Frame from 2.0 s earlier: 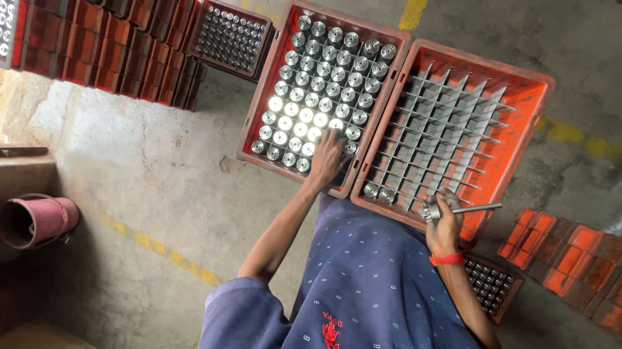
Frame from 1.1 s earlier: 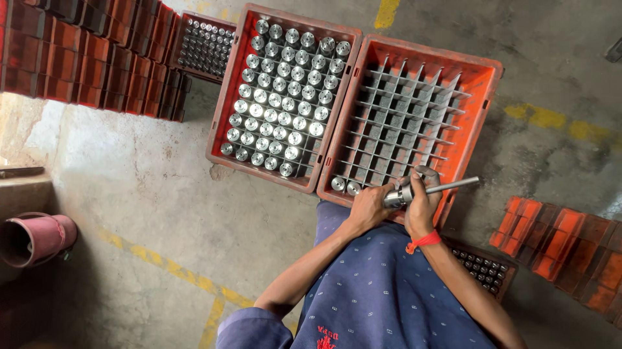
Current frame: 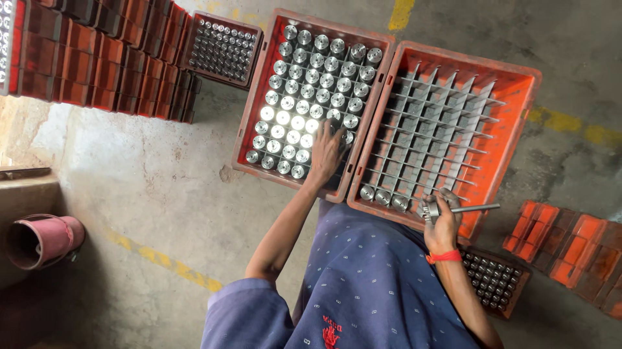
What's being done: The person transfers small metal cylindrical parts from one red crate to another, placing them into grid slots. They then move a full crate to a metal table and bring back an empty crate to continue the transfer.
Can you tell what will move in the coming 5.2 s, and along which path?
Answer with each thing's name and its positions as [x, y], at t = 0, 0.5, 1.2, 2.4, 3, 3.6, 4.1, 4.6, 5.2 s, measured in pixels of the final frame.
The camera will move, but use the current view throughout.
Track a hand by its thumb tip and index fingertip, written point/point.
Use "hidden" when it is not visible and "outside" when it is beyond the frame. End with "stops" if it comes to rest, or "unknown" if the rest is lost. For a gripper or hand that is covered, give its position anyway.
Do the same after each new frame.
metal gauge tool with long rod: [442, 210] [441, 204] [459, 203] [450, 222] [450, 214] [504, 215] [504, 183] [527, 202] [445, 217]
shiny metal cylinder: [346, 137] [378, 152] [425, 215] [417, 207] stops
shiny metal cylinder: [351, 121] [351, 121] [351, 121] [336, 130] [422, 220] [429, 214] [434, 213] stops
shiny metal cylinder: [356, 105] [356, 105] [356, 105] [356, 105] [356, 105] [356, 105] [356, 105] [356, 105] [389, 192]
left hand: [348, 143]/[344, 124] [399, 161]/[382, 167] [424, 229]/[419, 203] [353, 141]/[339, 116] [426, 231]/[423, 210] [418, 223]/[430, 211] [333, 132]/[331, 120] [362, 112]/[352, 91] [397, 197]/[393, 182]
right hand: [438, 197]/[441, 191] [432, 191]/[434, 184] [452, 187]/[453, 181] [446, 207]/[446, 201] [442, 195]/[442, 190] [503, 199]/[506, 195] [495, 170]/[493, 167] [556, 189]/[540, 187] [436, 201]/[436, 192]

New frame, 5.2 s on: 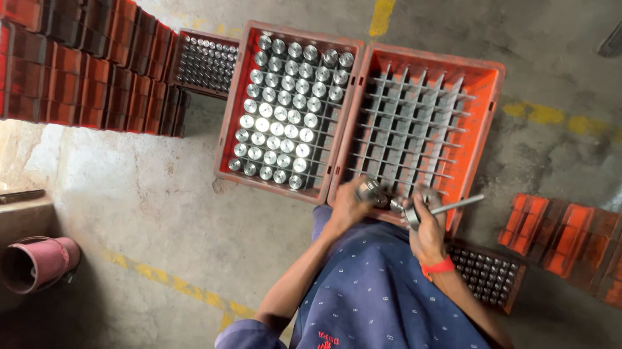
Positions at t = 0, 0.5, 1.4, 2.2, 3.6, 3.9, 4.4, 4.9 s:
metal gauge tool with long rod: [428, 212] [447, 226] [508, 222] [432, 224] [415, 197] [445, 201] [438, 220] [437, 236]
shiny metal cylinder: [369, 191] [422, 235] [437, 215] stops
shiny metal cylinder: [336, 93] [336, 93] [336, 93] [337, 96] [388, 210] [354, 182] stops
shiny metal cylinder: [341, 77] [341, 77] [341, 77] [341, 77] [341, 77] [341, 77] [341, 77] [338, 89]
left hand: [379, 195]/[375, 181] [423, 250]/[421, 231] [396, 218]/[409, 201] [343, 104]/[333, 83] [397, 228]/[390, 205] [347, 199]/[358, 174] [339, 118]/[340, 103] [349, 102]/[336, 81]
right hand: [417, 197]/[417, 188] [436, 208]/[432, 200] [503, 205]/[504, 197] [429, 210]/[429, 202] [403, 185]/[402, 176] [443, 184]/[443, 178] [435, 204]/[434, 198] [433, 219]/[433, 212]

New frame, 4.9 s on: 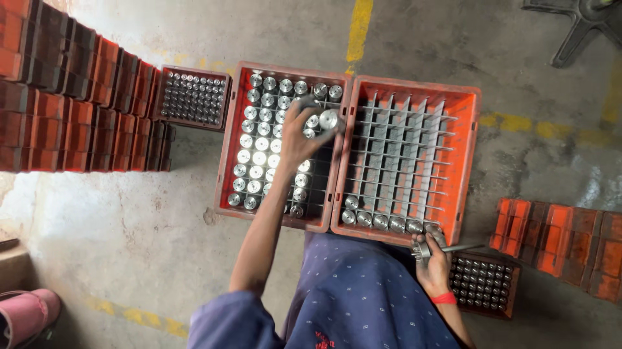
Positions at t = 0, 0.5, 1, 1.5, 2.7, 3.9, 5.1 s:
metal gauge tool with long rod: [434, 250] [421, 215] [422, 213] [433, 226] [409, 228] [421, 214] [415, 221]
shiny metal cylinder: [328, 120] [386, 229] [387, 231] [364, 206] stops
shiny metal cylinder: [301, 180] [301, 180] [301, 180] [301, 180] [386, 237] [354, 186] [351, 187]
shiny metal cylinder: [296, 210] [296, 210] [296, 210] [296, 210] [296, 210] [296, 210] [303, 195]
left hand: [340, 131]/[326, 113] [397, 239]/[388, 227] [397, 243]/[385, 220] [336, 223]/[339, 210] [392, 250]/[388, 235] [347, 211]/[353, 190] [323, 197]/[317, 185]
right hand: [428, 234]/[428, 227] [409, 201]/[408, 194] [411, 200]/[410, 194] [430, 208]/[431, 205] [396, 212]/[394, 207] [416, 197]/[412, 195] [408, 207]/[406, 203]

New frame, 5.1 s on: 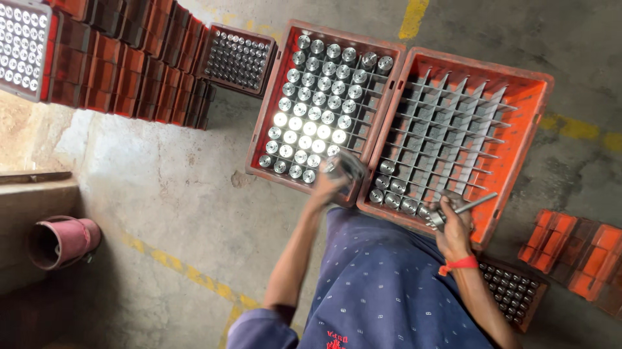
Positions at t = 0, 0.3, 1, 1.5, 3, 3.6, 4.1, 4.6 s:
metal gauge tool with long rod: [448, 213] [444, 205] [447, 208] [481, 206] [450, 213] [481, 216] [454, 218] [447, 207]
shiny metal cylinder: [335, 168] [408, 213] [422, 219] [404, 175] stops
shiny metal cylinder: [333, 150] [333, 150] [333, 150] [333, 150] [426, 220] [416, 191] stops
shiny metal cylinder: [338, 137] [338, 137] [338, 137] [338, 137] [338, 137] [338, 137] [341, 137] [386, 178]
left hand: [356, 173]/[351, 160] [415, 221]/[410, 209] [424, 235]/[419, 222] [396, 191]/[400, 165] [428, 234]/[423, 218] [392, 214]/[408, 200] [344, 145]/[339, 125] [401, 186]/[396, 179]
right hand: [443, 198]/[441, 193] [443, 187]/[441, 184] [440, 193]/[436, 189] [484, 189]/[486, 183] [445, 195]/[440, 191] [481, 200]/[482, 195] [455, 203]/[455, 197] [441, 191]/[439, 185]

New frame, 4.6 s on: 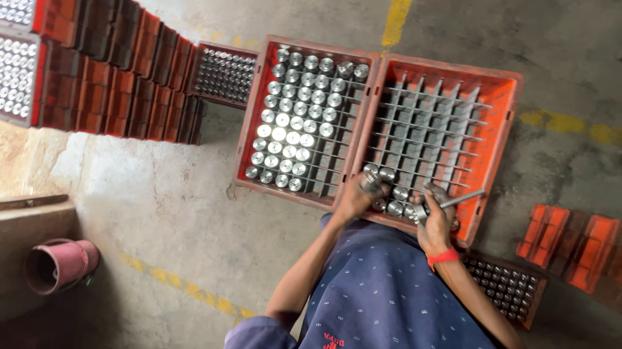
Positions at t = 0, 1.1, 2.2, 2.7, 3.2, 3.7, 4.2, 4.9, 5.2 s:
metal gauge tool with long rod: [433, 207] [469, 218] [444, 206] [454, 208] [473, 224] [454, 225] [440, 210] [458, 208] [506, 215]
shiny metal cylinder: [370, 182] [406, 179] stops
shiny metal cylinder: [326, 129] [326, 129] [402, 210] [421, 220] [416, 197] stops
shiny metal cylinder: [329, 114] [329, 114] [329, 114] [329, 114] [329, 114] [333, 114] [376, 177] [428, 222] [421, 182]
left hand: [387, 189]/[382, 183] [381, 197]/[393, 179] [406, 218]/[402, 197] [427, 235]/[417, 213] [377, 202]/[387, 188] [344, 116]/[330, 102] [391, 184]/[385, 175] [435, 237]/[429, 216] [400, 205]/[425, 183]
right hand: [427, 191]/[425, 185] [469, 201]/[470, 195] [442, 188]/[441, 182] [448, 194]/[448, 188] [475, 207]/[476, 202] [455, 208]/[455, 202] [435, 192]/[434, 187] [452, 194]/[451, 188] [511, 197]/[513, 191]

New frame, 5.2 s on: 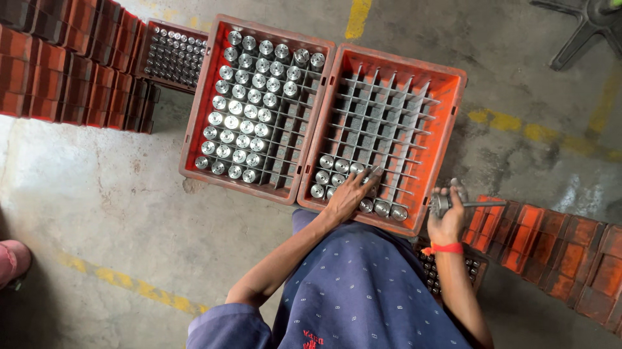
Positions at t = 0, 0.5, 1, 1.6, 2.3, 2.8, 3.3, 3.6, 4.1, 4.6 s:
metal gauge tool with long rod: [450, 205] [430, 227] [412, 228] [413, 214] [457, 222] [415, 220] [411, 231] [390, 197] [386, 199] [444, 205]
shiny metal cylinder: [290, 88] [290, 88] [291, 108] [386, 221] [380, 194] [388, 193] stops
shiny metal cylinder: [294, 73] [294, 73] [294, 73] [294, 73] [294, 73] [292, 73] [296, 87] [337, 170] [368, 206] [386, 183]
left hand: [356, 196]/[379, 175] [299, 100]/[287, 81] [307, 118]/[289, 100] [390, 234]/[390, 212] [362, 206]/[375, 191] [297, 87]/[287, 62] [306, 98]/[291, 80] [353, 178]/[350, 173] [373, 220]/[367, 202] [368, 200]/[389, 181]
right hand: [454, 187]/[456, 182] [434, 207]/[434, 202] [414, 211]/[415, 205] [406, 194]/[403, 190] [460, 206]/[462, 201] [424, 200]/[408, 209] [413, 213]/[402, 216] [389, 179]/[380, 183] [382, 183]/[372, 194] [454, 190]/[444, 193]

